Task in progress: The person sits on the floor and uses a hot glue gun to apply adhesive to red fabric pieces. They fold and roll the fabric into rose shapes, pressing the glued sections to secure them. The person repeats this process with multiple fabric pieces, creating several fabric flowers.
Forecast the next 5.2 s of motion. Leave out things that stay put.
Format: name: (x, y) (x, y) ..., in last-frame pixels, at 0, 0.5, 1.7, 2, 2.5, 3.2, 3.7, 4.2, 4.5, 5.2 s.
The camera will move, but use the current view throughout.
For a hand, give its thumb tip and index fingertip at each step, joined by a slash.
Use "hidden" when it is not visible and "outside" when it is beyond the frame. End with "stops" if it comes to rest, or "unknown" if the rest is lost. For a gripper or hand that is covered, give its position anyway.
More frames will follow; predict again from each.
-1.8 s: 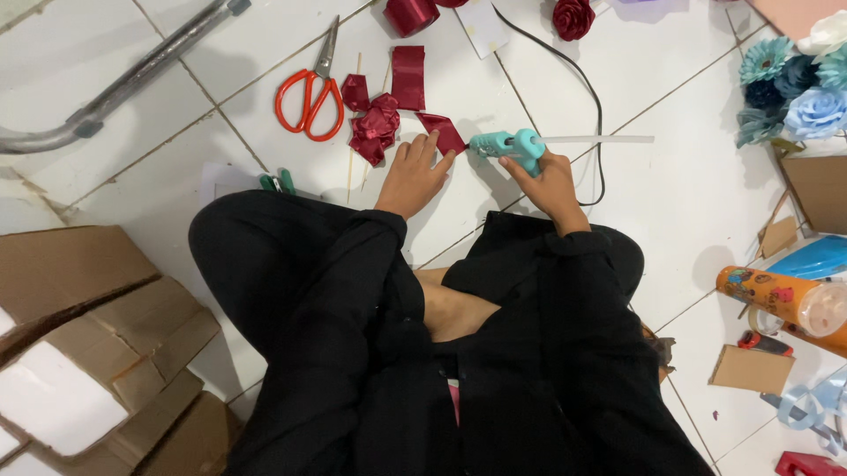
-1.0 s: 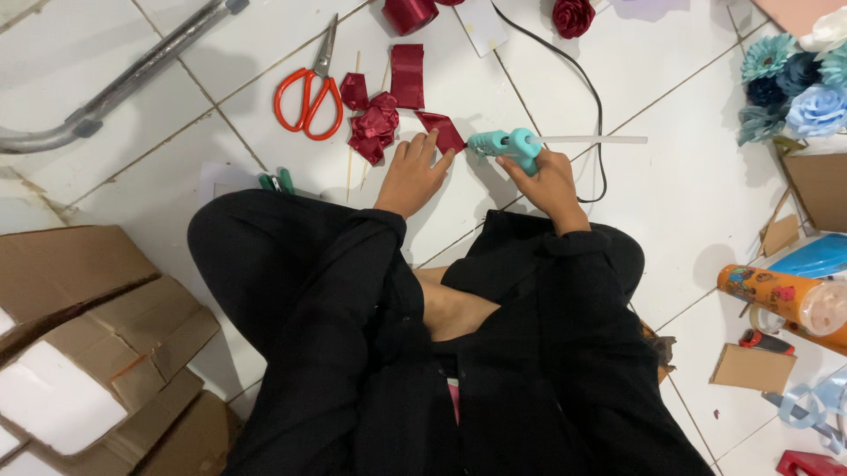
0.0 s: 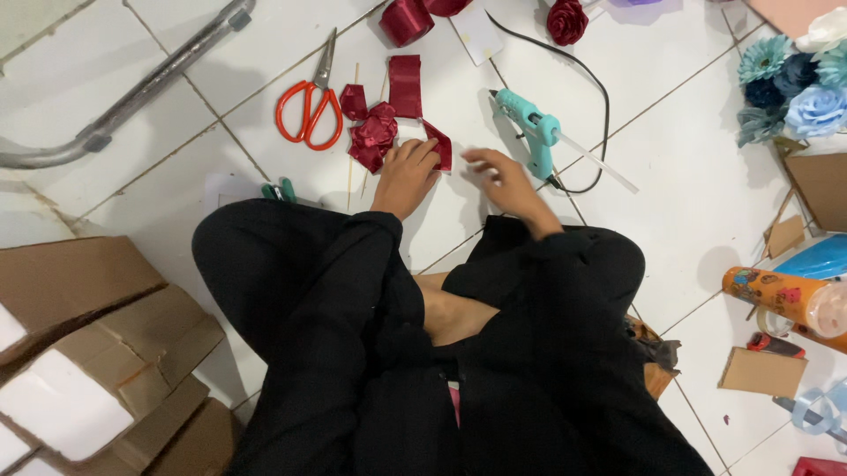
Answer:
teal hot glue gun: (532, 127) (532, 127) (532, 127) (532, 127) (532, 127) (532, 127) (521, 137) (500, 153) stops
red satin ribbon piece: (439, 147) (437, 152) (437, 148) (438, 147) (446, 157) (444, 169) stops
right hand: (482, 180)/(463, 154) (450, 167)/(444, 156) (445, 162)/(448, 159) (445, 162)/(450, 160) (452, 174)/(463, 167) (523, 176)/(559, 182) (501, 147)/(508, 147) (485, 165)/(501, 176) stops

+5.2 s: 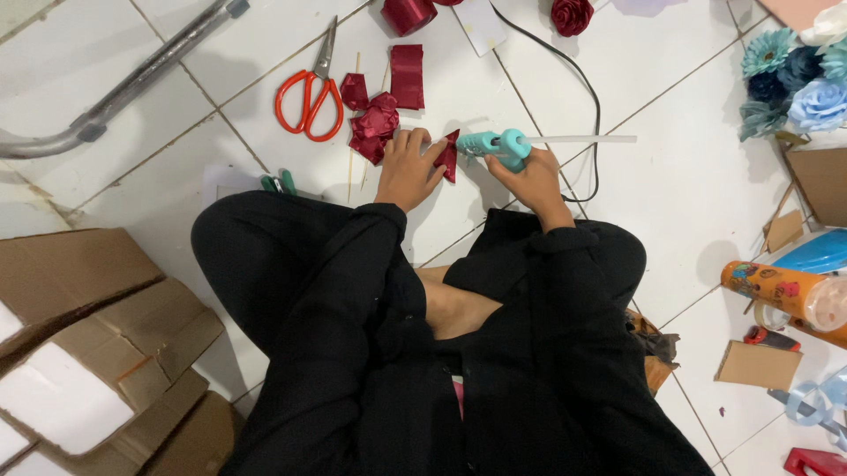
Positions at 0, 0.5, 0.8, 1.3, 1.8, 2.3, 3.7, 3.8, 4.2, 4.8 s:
teal hot glue gun: (500, 145) (504, 144) (530, 101) (529, 106) (529, 106) (529, 106) (498, 152) stops
left hand: (442, 166)/(443, 144) (442, 166)/(443, 144) (444, 166)/(444, 144) (443, 167)/(444, 142) (442, 166)/(442, 141) (442, 167)/(442, 142) (436, 157)/(427, 127) stops
right hand: (484, 160)/(505, 166) (485, 159)/(508, 166) (510, 111)/(525, 111) (452, 136)/(456, 126) (453, 138)/(458, 135) (452, 154)/(452, 147) (487, 169)/(498, 176) (482, 167)/(497, 175) (484, 167)/(501, 177) (477, 165)/(505, 178)

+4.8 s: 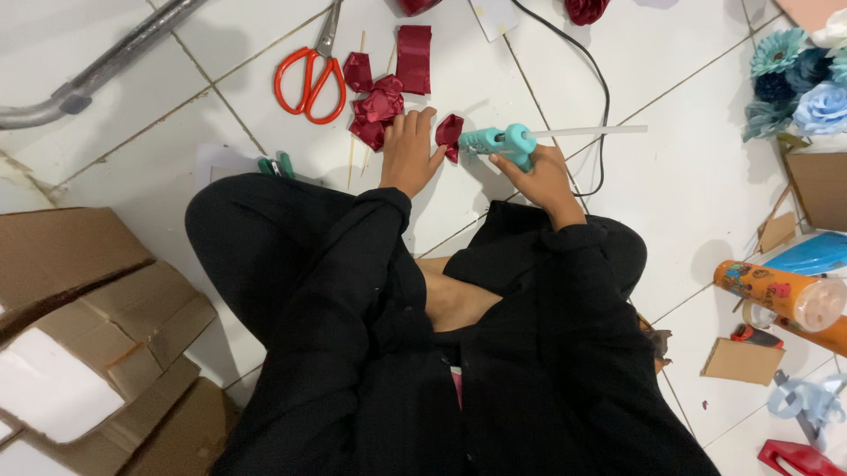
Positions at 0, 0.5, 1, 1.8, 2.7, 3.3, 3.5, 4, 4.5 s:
teal hot glue gun: (504, 141) (536, 99) stops
red satin ribbon piece: (449, 135) (449, 136) (449, 136) (446, 132) (459, 148) (458, 166) (458, 174) (464, 176) (468, 173)
left hand: (442, 143)/(433, 113) (442, 146)/(433, 114) (442, 146)/(433, 115) (439, 146)/(435, 119) (452, 170)/(436, 133) (446, 183)/(444, 164) (449, 187)/(447, 168) (449, 185)/(452, 172) (456, 181)/(455, 172)
right hand: (484, 155)/(511, 170) (528, 114)/(560, 84) (451, 172)/(455, 163) (450, 146)/(457, 145) (471, 146)/(471, 149) (495, 178)/(493, 168) (473, 192)/(477, 174) (474, 190)/(475, 184) (474, 188)/(478, 182)

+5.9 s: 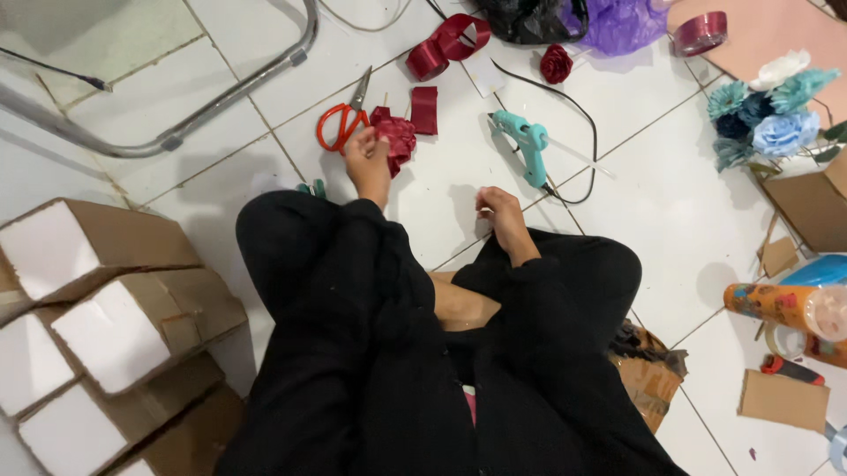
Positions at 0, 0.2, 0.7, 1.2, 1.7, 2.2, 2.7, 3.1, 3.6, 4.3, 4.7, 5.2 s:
teal hot glue gun: (525, 140) (525, 140) (525, 140) (525, 140) (525, 140) (525, 140) (523, 133) (509, 143) (506, 141) (504, 139) (526, 124) (527, 124)
red satin ribbon piece: (388, 134) (386, 116) (375, 99) (377, 124) hidden hidden hidden hidden hidden hidden hidden hidden
red satin ribbon piece: (423, 110) (423, 110) (423, 110) (423, 108) (458, 144) (460, 173) stops
left hand: (382, 138)/(370, 131) (386, 122)/(376, 109) (372, 110)/(361, 99) (384, 121)/(375, 116) (411, 137)/(412, 129) (456, 183)/(454, 174) (448, 181)/(458, 163) (449, 182)/(458, 164) (449, 182)/(458, 163) (449, 181)/(458, 163) (449, 181)/(456, 163) (451, 180)/(451, 166)
right hand: (480, 188)/(475, 196) (496, 176)/(497, 198) (438, 143)/(439, 157) (425, 127)/(422, 116) (452, 155)/(456, 149) (521, 167)/(550, 168) (496, 133)/(510, 140) (492, 144)/(499, 160) (487, 143)/(498, 162) (482, 140)/(509, 159) (509, 128)/(518, 137) (487, 164)/(497, 170)

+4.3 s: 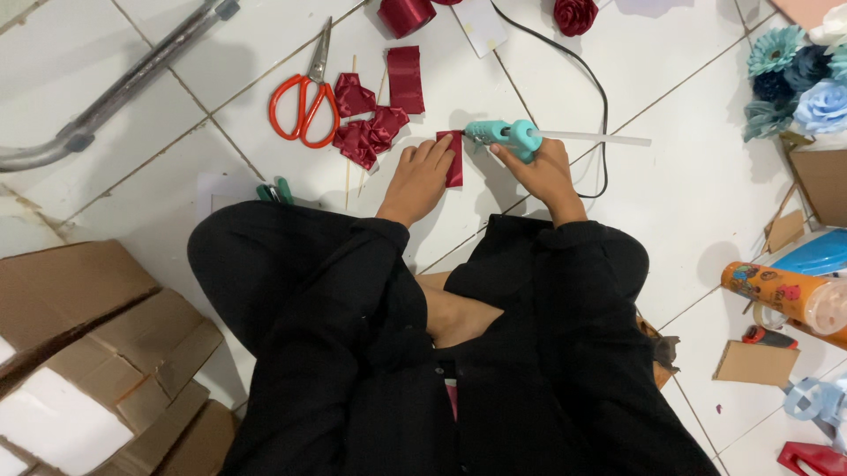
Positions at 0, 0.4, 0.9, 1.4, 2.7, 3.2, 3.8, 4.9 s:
teal hot glue gun: (510, 136) (537, 114) (539, 112) (539, 112) (539, 112) (537, 119) (512, 169) (512, 167)
right hand: (483, 143)/(515, 164) (517, 125)/(526, 129) (487, 162)/(499, 166) (460, 149)/(458, 145) (524, 173)/(537, 176) (515, 138)/(523, 131) (497, 180)/(518, 191) (496, 179)/(524, 186)

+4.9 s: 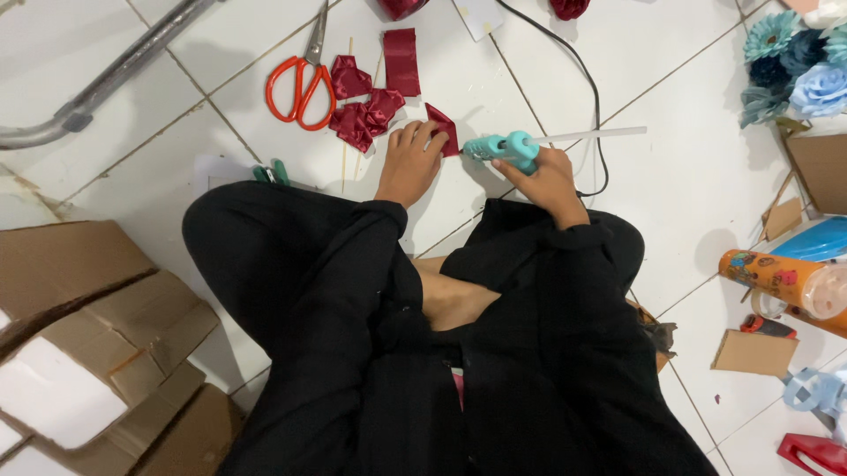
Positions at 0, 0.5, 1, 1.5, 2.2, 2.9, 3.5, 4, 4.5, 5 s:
teal hot glue gun: (507, 149) (536, 98) (536, 100) (536, 100) (536, 100) (536, 100) (536, 100) (536, 100) (531, 98) (510, 136)
red satin ribbon piece: (443, 130) (443, 129) (441, 127) (439, 128) (437, 129) (440, 123) (438, 138) (447, 132) (449, 147) (447, 145)
left hand: (436, 153)/(444, 139) (444, 155)/(443, 142) (440, 153)/(443, 142) (431, 151)/(433, 120) (430, 155)/(433, 132) (430, 154)/(437, 142) (418, 140)/(430, 125) (424, 140)/(426, 131) (434, 149)/(435, 139) (438, 156)/(444, 137)
right hand: (490, 160)/(518, 168) (511, 139)/(552, 107) (453, 149)/(449, 140) (445, 146)/(447, 142) (442, 143)/(446, 141) (445, 142)/(456, 133) (450, 149)/(450, 134) (531, 146)/(553, 164) (515, 119)/(533, 111) (490, 147)/(507, 147)

